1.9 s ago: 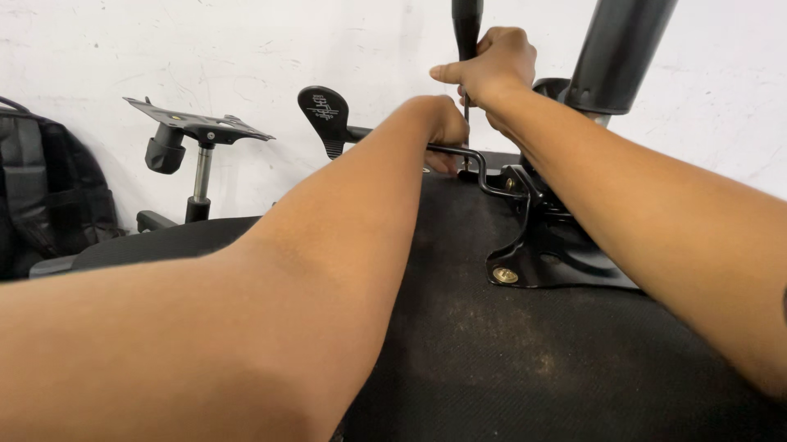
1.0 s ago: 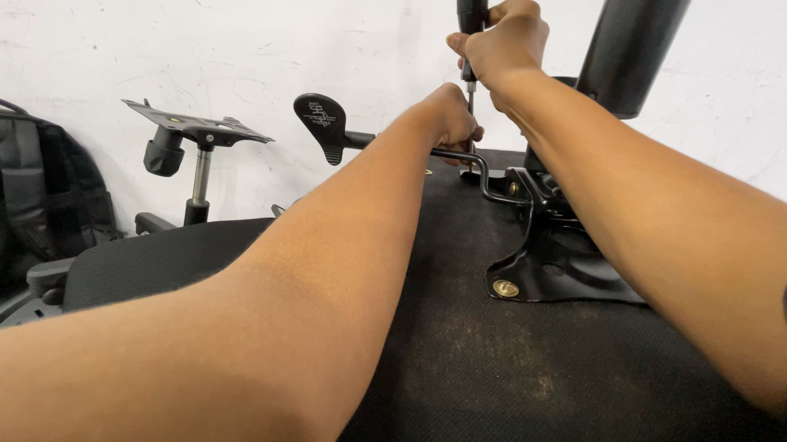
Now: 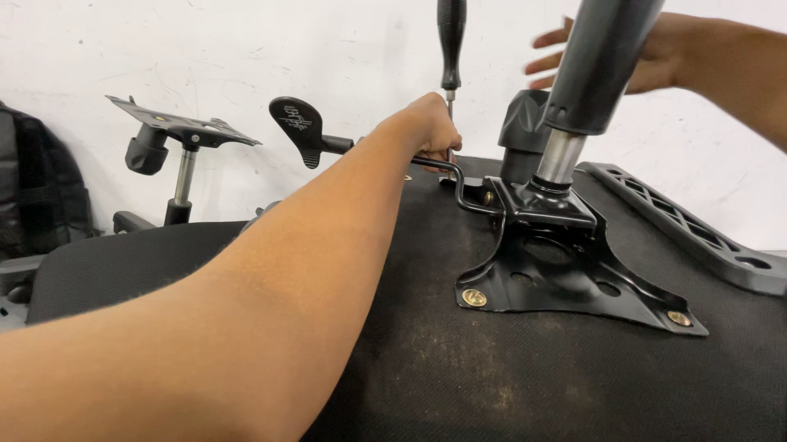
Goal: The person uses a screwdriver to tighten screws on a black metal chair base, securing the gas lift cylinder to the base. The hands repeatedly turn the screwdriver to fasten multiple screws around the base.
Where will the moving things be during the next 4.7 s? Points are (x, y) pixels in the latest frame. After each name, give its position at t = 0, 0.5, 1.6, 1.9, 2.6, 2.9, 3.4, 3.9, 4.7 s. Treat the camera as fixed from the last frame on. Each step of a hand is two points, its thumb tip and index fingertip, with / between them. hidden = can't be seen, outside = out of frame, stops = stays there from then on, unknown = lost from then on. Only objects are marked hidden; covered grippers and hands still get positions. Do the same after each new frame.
left hand: (457, 144)/(446, 152) (458, 139)/(448, 151) (463, 104)/(454, 117) (457, 106)/(453, 120) (460, 84)/(444, 90) (466, 79)/(453, 90) (461, 72)/(461, 78) (459, 64)/(460, 74) (456, 72)/(461, 80)
right hand: (626, 54)/(604, 70) (611, 42)/(593, 59) (458, 15)/(469, 19) (441, 12)/(447, 19) (592, 17)/(581, 28) (605, 26)/(594, 36) (595, 36)/(585, 39) (514, 19)/(504, 13) (453, 17)/outside

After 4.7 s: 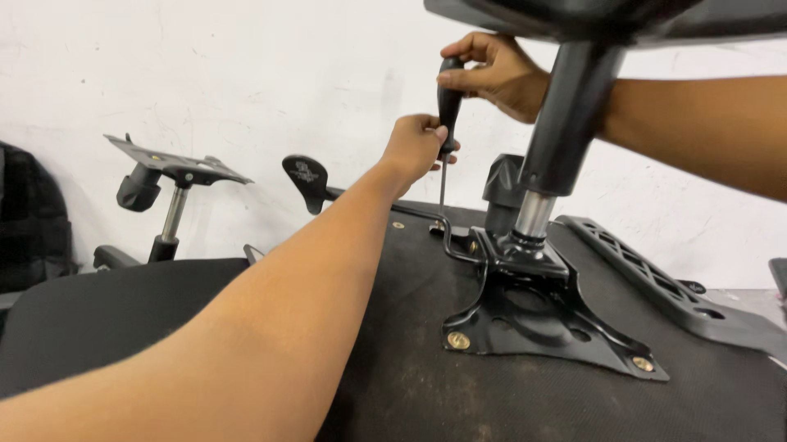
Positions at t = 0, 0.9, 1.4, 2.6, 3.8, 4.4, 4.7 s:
black-handled screwdriver: (446, 124) (455, 128) (451, 133) (455, 132) (461, 133) (460, 129) (455, 128)
left hand: (448, 126)/(452, 133) (462, 140)/(454, 142) (468, 142)/(449, 139) (459, 145)/(448, 128) (463, 146)/(454, 123) (466, 137)/(456, 121) (460, 139)/(450, 120)
right hand: (445, 82)/(440, 59) (453, 76)/(458, 66) (451, 93)/(450, 70) (448, 85)/(455, 67) (456, 88)/(465, 68) (455, 82)/(467, 65) (458, 82)/(459, 60)

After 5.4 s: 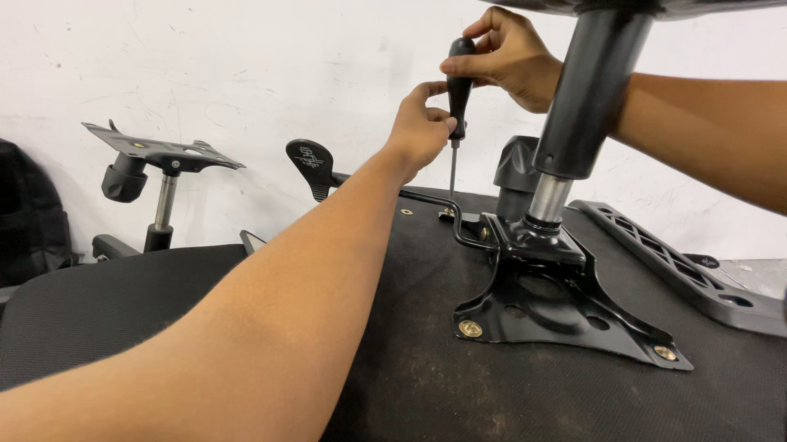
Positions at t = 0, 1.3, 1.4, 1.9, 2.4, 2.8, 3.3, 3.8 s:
left hand: (456, 121)/(446, 91) (466, 124)/(454, 117) (463, 122)/(452, 114) (466, 125)/(455, 116) (468, 126)/(458, 116) (470, 125)/(460, 103) (462, 116)/(455, 94) (454, 125)/(457, 120)

